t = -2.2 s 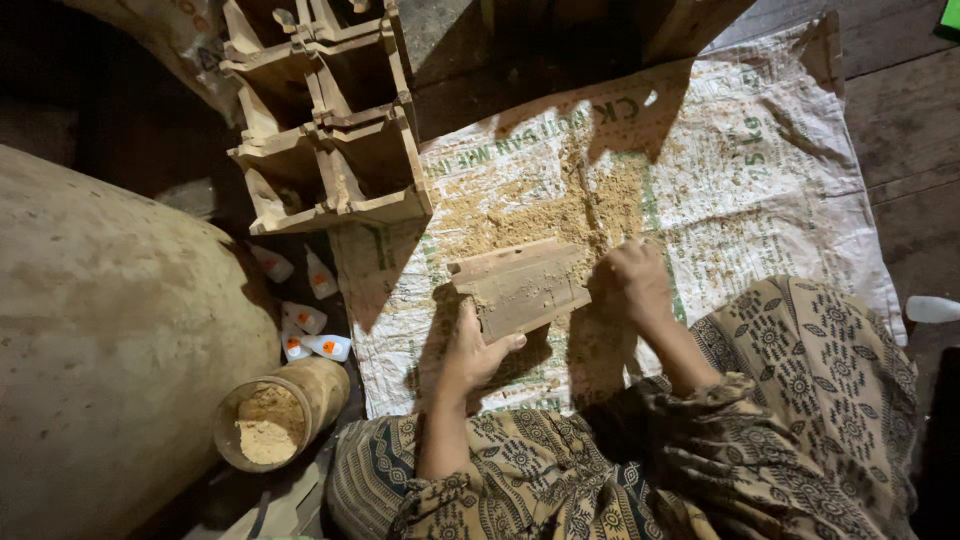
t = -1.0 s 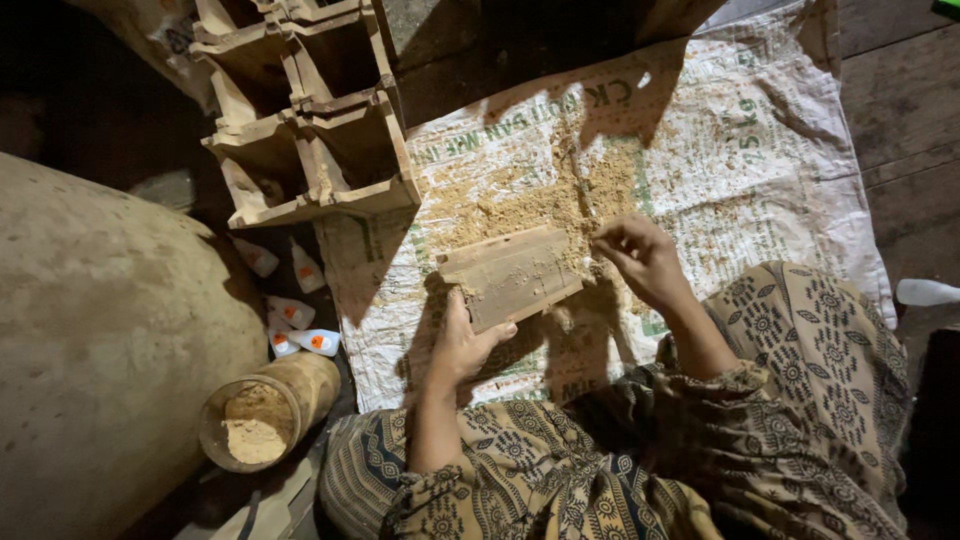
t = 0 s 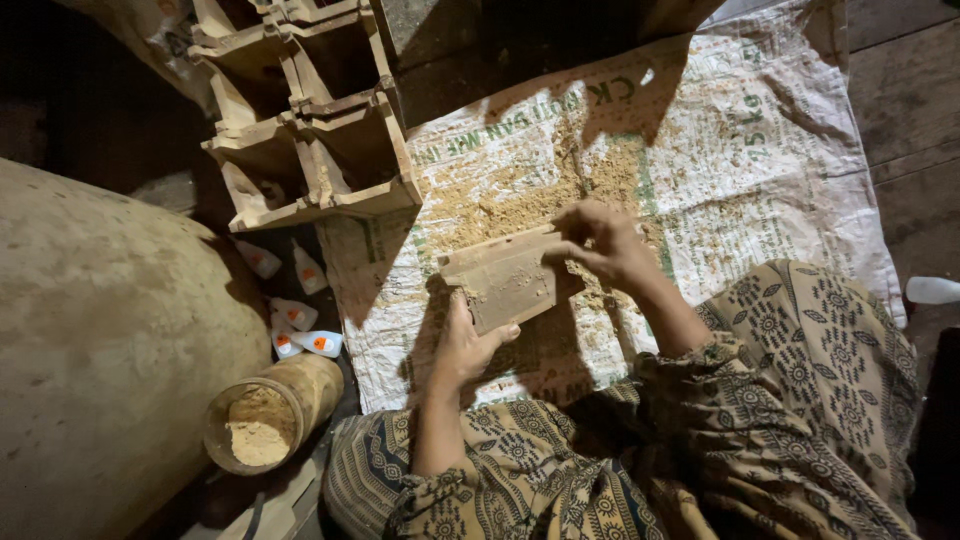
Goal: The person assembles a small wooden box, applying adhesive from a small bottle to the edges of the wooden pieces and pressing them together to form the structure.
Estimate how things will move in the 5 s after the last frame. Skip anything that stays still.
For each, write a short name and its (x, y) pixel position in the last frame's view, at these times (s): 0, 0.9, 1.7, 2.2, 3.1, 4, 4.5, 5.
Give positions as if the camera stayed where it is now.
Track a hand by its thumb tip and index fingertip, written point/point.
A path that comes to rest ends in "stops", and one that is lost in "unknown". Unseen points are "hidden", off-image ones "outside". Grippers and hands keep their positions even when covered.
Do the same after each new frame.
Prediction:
left hand: (517, 332)/(481, 305) (507, 339)/(484, 303) (521, 332)/(483, 302) (496, 334)/(481, 303) (496, 342)/(486, 310) (523, 333)/(484, 301) (518, 337)/(484, 308) (501, 345)/(488, 305)
right hand: (559, 245)/(557, 225) (510, 289)/(505, 264) (600, 282)/(596, 283) (513, 261)/(519, 262) (495, 294)/(493, 268) (603, 260)/(599, 261) (589, 253)/(593, 256) (502, 249)/(490, 233)

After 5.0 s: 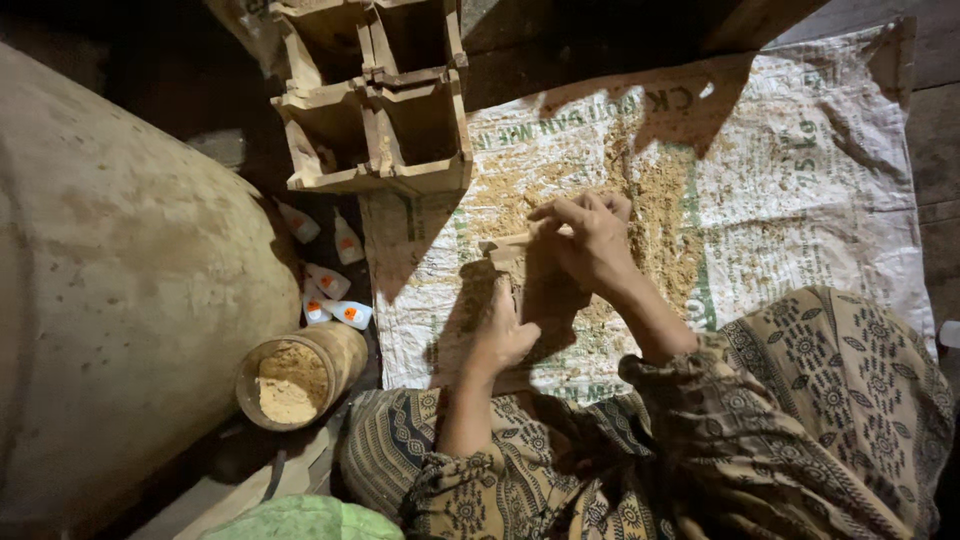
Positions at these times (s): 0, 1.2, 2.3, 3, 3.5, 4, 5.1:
small white glue bottle: (951, 334) outside (640, 318) (582, 315) (595, 318) (537, 298) (509, 298)
left hand: (531, 336)/(521, 296) (538, 322)/(487, 297) (533, 326)/(502, 302) (536, 315)/(493, 299) (545, 333)/(515, 303) (563, 327)/(530, 312) (563, 313)/(549, 303)
right hand: (546, 241)/(539, 223) (935, 315)/(933, 310) (622, 335)/(630, 319) (597, 352)/(593, 317) (593, 335)/(593, 315) (558, 311)/(552, 294) (525, 306)/(523, 297)

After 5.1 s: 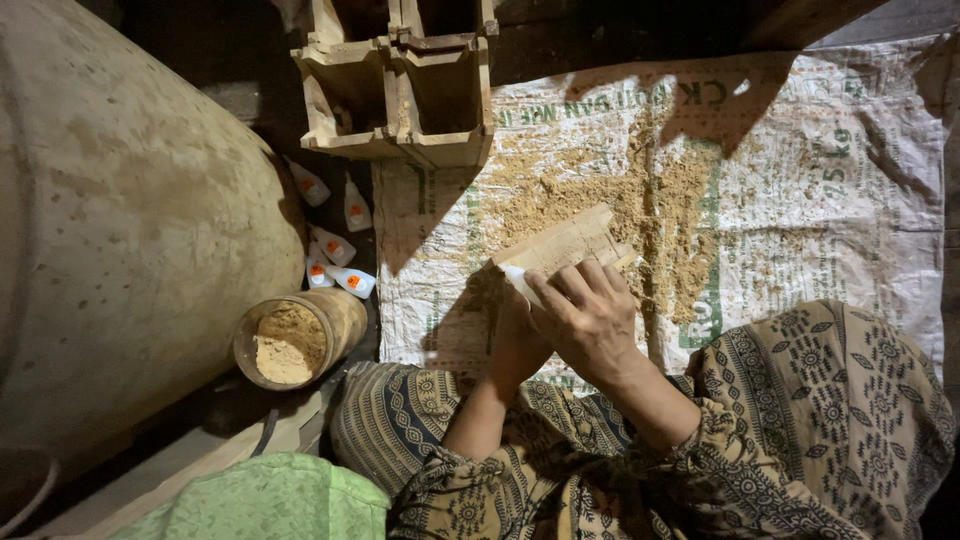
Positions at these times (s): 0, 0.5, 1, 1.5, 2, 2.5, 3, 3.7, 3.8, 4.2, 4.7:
small white glue bottle: (522, 282) (527, 279) (543, 272) (559, 263) (577, 253) (599, 247) (608, 242) (630, 236) (640, 236) (544, 278) (529, 282)
left hand: (574, 304)/(560, 292) (565, 308)/(537, 292) (570, 316)/(537, 296) (601, 312)/(559, 287) (580, 318)/(555, 291) (578, 325)/(545, 295) (574, 325)/(542, 299) (577, 326)/(545, 297) (581, 322)/(546, 293) (569, 321)/(539, 294) (571, 322)/(536, 289)
right hand: (535, 292)/(535, 283) (544, 294)/(539, 281) (561, 284)/(554, 273) (576, 273)/(572, 263) (593, 267)/(589, 257) (607, 258)/(606, 250) (620, 255)/(619, 247) (636, 247)/(638, 238) (643, 245)/(647, 238) (566, 299)/(560, 280) (536, 301)/(538, 285)

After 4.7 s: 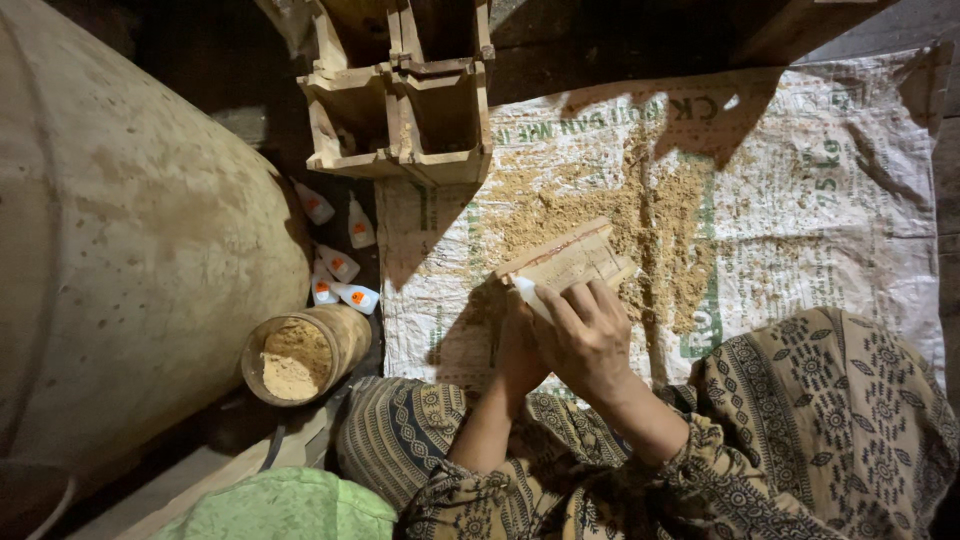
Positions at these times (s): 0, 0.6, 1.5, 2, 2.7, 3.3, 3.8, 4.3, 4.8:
small wooden box: (569, 267) (567, 267) (556, 271) (488, 256) (491, 309) (590, 352) (539, 353) (516, 345) (485, 324)
small white glue bottle: (531, 294) (540, 288) (944, 265) (933, 305) (912, 322) (912, 322) (912, 322) (900, 312) (951, 318)
left hand: (573, 332)/(538, 301) (584, 333)/(542, 296) (558, 316)/(514, 279) (510, 293)/(500, 229) (474, 308)/(460, 297) (516, 342)/(543, 319) (522, 367)/(511, 376) (498, 360)/(486, 366) (474, 342)/(455, 359)
right hand: (538, 312)/(539, 297) (546, 307)/(552, 295) (918, 261)/(925, 267) (915, 301)/(937, 306) (947, 326)/outside (642, 352)/(657, 342) (855, 331)/(869, 273) (899, 322)/(927, 306) (933, 322)/outside

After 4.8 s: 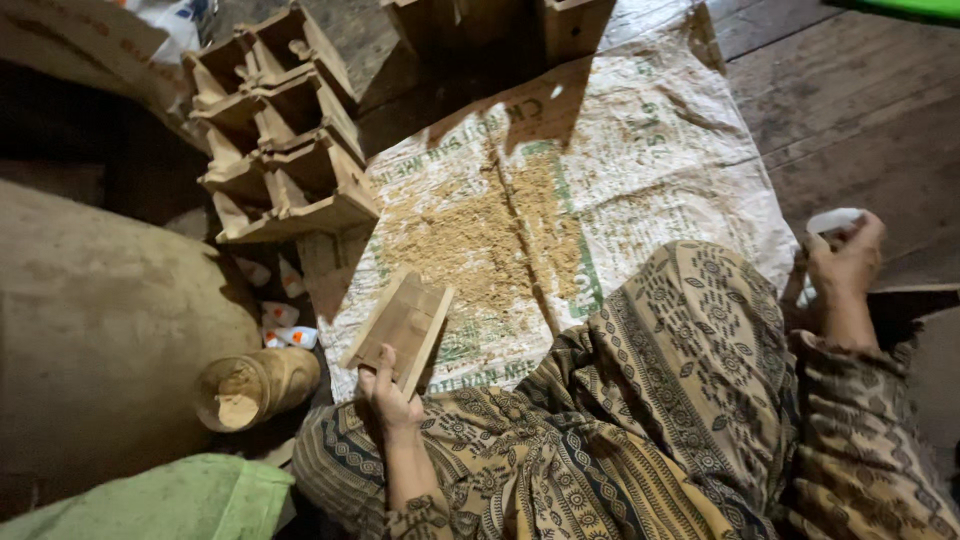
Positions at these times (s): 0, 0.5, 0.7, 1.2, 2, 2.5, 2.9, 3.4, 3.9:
small wooden box: (401, 332) (414, 322) (437, 324) (450, 331) (448, 329) (448, 329) (450, 327) (457, 326) (462, 323)
left hand: (390, 348)/(382, 368) (409, 333)/(398, 337) (418, 340)/(409, 353) (431, 340)/(420, 361) (439, 342)/(420, 369) (439, 342)/(420, 368) (442, 342)/(429, 371) (440, 341)/(426, 368) (446, 348)/(439, 354)
right hand: (817, 232)/(864, 217) (544, 253)/(538, 228) (525, 259)/(515, 246) (507, 276)/(513, 272) (487, 291)/(497, 273) (491, 290)/(496, 273) (485, 301)/(498, 276) (517, 276)/(518, 270) (506, 270)/(511, 273)

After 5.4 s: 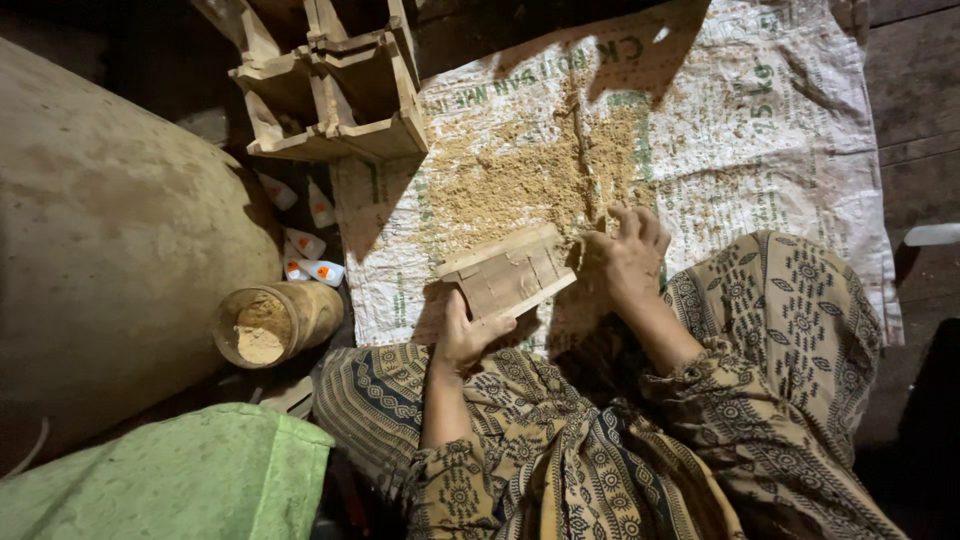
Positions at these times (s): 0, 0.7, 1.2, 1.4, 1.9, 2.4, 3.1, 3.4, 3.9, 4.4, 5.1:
left hand: (516, 322)/(492, 295) (496, 305)/(483, 298) (495, 304)/(481, 299) (497, 303)/(482, 297) (500, 298)/(481, 293) (509, 312)/(481, 280) (495, 315)/(479, 298) (495, 309)/(483, 282) (489, 311)/(485, 280) (499, 308)/(490, 282) (509, 309)/(488, 296)
right hand: (597, 243)/(595, 242) (583, 226)/(590, 239) (526, 258)/(521, 238) (525, 244)/(522, 231) (517, 227)/(516, 215) (655, 223)/(659, 203) (532, 236)/(535, 236) (490, 285)/(490, 250) (478, 293)/(478, 257) (482, 296)/(482, 256) (651, 220)/(653, 208)

